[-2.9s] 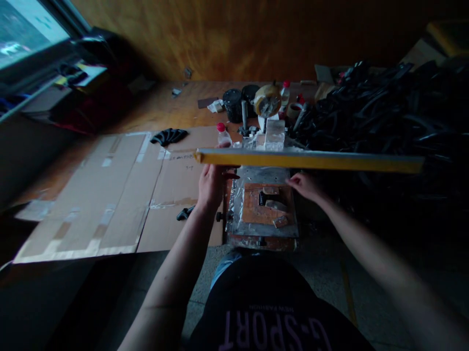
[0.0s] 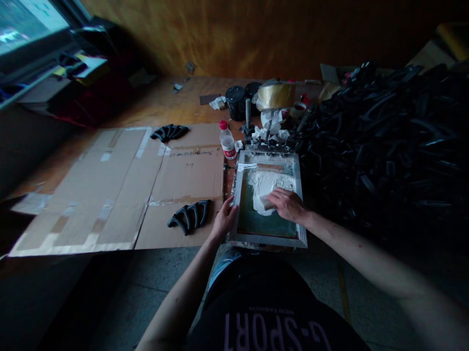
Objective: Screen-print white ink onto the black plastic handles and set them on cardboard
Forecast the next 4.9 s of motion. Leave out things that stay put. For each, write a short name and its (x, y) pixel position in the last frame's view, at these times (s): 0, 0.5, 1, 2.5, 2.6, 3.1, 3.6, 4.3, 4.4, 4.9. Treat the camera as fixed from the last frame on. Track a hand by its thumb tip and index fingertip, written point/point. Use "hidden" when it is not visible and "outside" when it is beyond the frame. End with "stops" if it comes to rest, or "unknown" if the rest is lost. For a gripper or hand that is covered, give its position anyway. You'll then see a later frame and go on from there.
screen printing frame: (269, 197) (269, 197) (289, 164) (304, 140) (299, 148) (268, 197) (268, 198) (295, 159) (306, 138) (292, 142)
ink squeegee: (270, 201) (273, 206) (277, 141) (277, 141) (277, 141) (272, 176) (270, 203) (277, 138) hidden hidden
black plastic handle: hidden hidden hidden (269, 199) (269, 200) hidden hidden (271, 199) (271, 199) (211, 224)
left hand: (237, 206)/(233, 197) (237, 206)/(233, 197) (217, 152)/(233, 153) (205, 150)/(222, 152) (210, 145)/(234, 153) (238, 205)/(232, 195) (237, 205)/(233, 198) (214, 148)/(231, 150) (216, 145)/(231, 144) (210, 214)/(217, 218)
right hand: (276, 201)/(270, 203) (269, 204)/(265, 203) (295, 175)/(298, 178) (274, 203)/(264, 199) (281, 202)/(274, 196) (270, 181)/(269, 175) (275, 206)/(268, 207) (292, 178)/(296, 179) (278, 200)/(282, 198) (289, 195)/(284, 198)

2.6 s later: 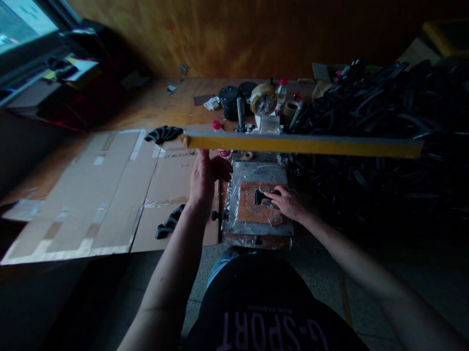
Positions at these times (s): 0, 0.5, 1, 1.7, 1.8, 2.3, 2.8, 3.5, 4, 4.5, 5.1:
screen printing frame: (289, 145) (264, 195) (264, 196) (289, 157) (299, 136) (286, 140) stops
ink squeegee: (270, 124) (264, 173) (263, 200) (269, 135) stops
black plastic handle: (194, 213) (194, 213) (194, 213) (194, 213) (194, 213) (194, 213) (194, 213) (194, 213) (194, 213) (189, 207) (186, 204)
black plastic handle: (185, 216) (185, 216) (185, 216) (185, 216) (185, 216) (185, 216) (185, 216) (185, 216) (185, 216) (178, 211) (175, 209)
black plastic handle: (176, 220) (176, 220) (176, 220) (176, 220) (176, 220) (176, 220) (176, 220) (176, 220) (163, 216) (151, 214) (149, 212)
black plastic handle: (166, 229) (166, 229) (166, 229) (166, 229) (166, 229) (166, 229) (166, 229) (164, 225) (153, 224) (137, 223) (135, 218)
black plastic handle: (265, 198) hidden hidden (266, 197) (266, 197) (207, 223) (157, 236) (157, 237) (146, 235) (129, 233) (125, 229)
left hand: (200, 144)/(226, 151) (234, 204)/(228, 195) (233, 204)/(229, 197) (204, 147)/(223, 149) (206, 143)/(223, 142) (205, 214)/(213, 218) (170, 225)/(177, 233) (190, 223)/(181, 219) (194, 217)/(184, 219) (182, 226)/(175, 217) (179, 229)/(176, 219)
right hand: (276, 199)/(269, 194) (265, 179)/(264, 173) (270, 203)/(264, 204) (286, 175)/(290, 176) (273, 197)/(278, 196) (284, 192)/(279, 195) (313, 177)/(312, 182) (275, 203)/(263, 203) (221, 210)/(215, 211) (189, 215)/(193, 212) (189, 211)/(192, 208)

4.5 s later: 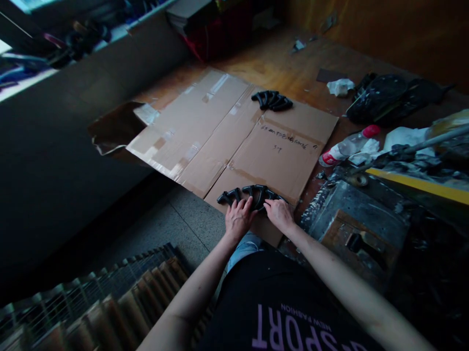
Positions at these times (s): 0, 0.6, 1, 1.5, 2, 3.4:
black plastic handle: (270, 197) (270, 194) (270, 195) (269, 191) (270, 190) (287, 127)
black plastic handle: (260, 195) (261, 194) (261, 195) (260, 187) (261, 186) (281, 124)
black plastic handle: (251, 192) (251, 192) (250, 195) (251, 184) (253, 181) (276, 121)
black plastic handle: (239, 195) (241, 192) (240, 195) (243, 182) (244, 180) (269, 119)
black plastic handle: (227, 199) (229, 196) (228, 200) (233, 179) (233, 178) (263, 118)
left hand: (256, 211)/(252, 197) (254, 213)/(253, 200) (241, 207)/(239, 206) (245, 192)/(241, 187) (258, 204)/(256, 190) unknown
right hand: (266, 204)/(266, 201) (267, 201)/(268, 197) (268, 201)/(268, 197) (264, 201)/(264, 194) (263, 200)/(265, 194) (406, 271)/(395, 257)

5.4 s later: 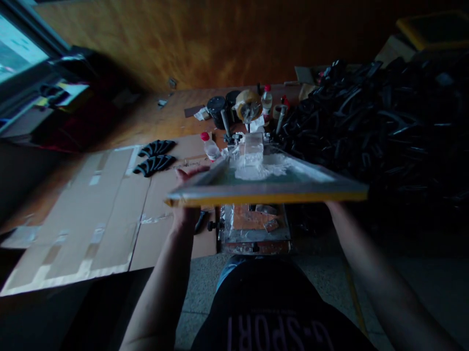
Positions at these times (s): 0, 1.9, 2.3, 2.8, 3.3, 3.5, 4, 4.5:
screen printing frame: (260, 178) (259, 152) (259, 152) (259, 152) (255, 203) (256, 202) (258, 201) (261, 198)
ink squeegee: (252, 149) (252, 149) (252, 149) (252, 149) (252, 149) (251, 182) (252, 208) (246, 167)
black plastic handle: hidden (248, 205) (233, 209) (211, 216) (186, 224) stops
left hand: (181, 169)/(207, 172) (241, 209)/(252, 214) unknown
right hand: (307, 170)/(304, 167) (254, 209)/(256, 209) (294, 194)/(287, 193) (260, 204)/(253, 203) (274, 173)/(275, 159) (253, 187)/(251, 182) (263, 208)/(256, 210) (280, 152)/(280, 145)

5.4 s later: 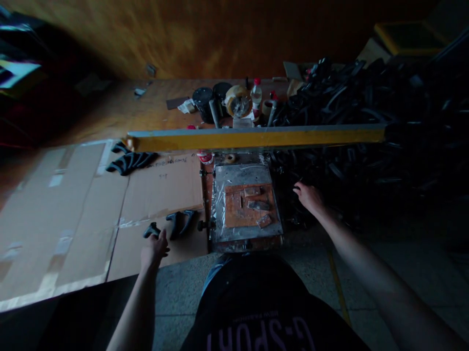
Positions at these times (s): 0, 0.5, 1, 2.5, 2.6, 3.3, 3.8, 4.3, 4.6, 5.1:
screen printing frame: (253, 142) (253, 142) (255, 199) (263, 156) (272, 133) (262, 138) (262, 138) (250, 199) stops
ink squeegee: (239, 161) (239, 161) (239, 161) (239, 161) (239, 161) (239, 161) (239, 161) (239, 161) (242, 185) (248, 211)
black plastic handle: hidden (254, 200) hidden (243, 203) (245, 201) (148, 246) (150, 244) stops
right hand: (294, 189)/(293, 187) (262, 200)/(253, 195) (282, 183)/(276, 180) (275, 166)/(277, 169) (263, 190)/(267, 188) (300, 194)/(294, 195) (252, 203)/(245, 198) (280, 168)/(279, 160) (247, 188)/(245, 187) (256, 208)/(248, 208)

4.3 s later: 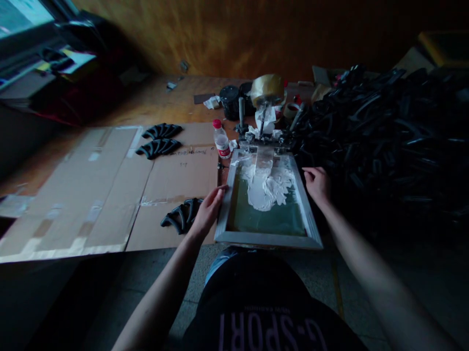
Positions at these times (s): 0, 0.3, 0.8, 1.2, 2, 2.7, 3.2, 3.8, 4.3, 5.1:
screen printing frame: (266, 196) (261, 194) (262, 195) (267, 196) (277, 139) (277, 139) (270, 193) (262, 195) (262, 197) (290, 137)
ink squeegee: (265, 159) (262, 181) (263, 207) (267, 155) (267, 155) (267, 155) (267, 155) (268, 207) (261, 183) hidden
black plastic handle: hidden hidden hidden hidden (230, 211) (189, 222) (166, 228) stops
left hand: (223, 190)/(227, 186) (231, 203)/(228, 194) (232, 203)/(228, 196) (223, 186)/(228, 185) (231, 209)/(238, 213) (190, 182)/(191, 189) (214, 185)/(227, 186) (231, 207)/(228, 199) (230, 204)/(226, 196) (233, 180)/(245, 183)
right hand: (299, 171)/(298, 163) (263, 185)/(261, 185) (269, 206)/(261, 206) (283, 152)/(283, 140) (255, 210)/(255, 212) (274, 195)/(268, 192) (302, 178)/(296, 178) (273, 205)/(267, 208) (261, 189)/(256, 180) (269, 197)/(273, 198)

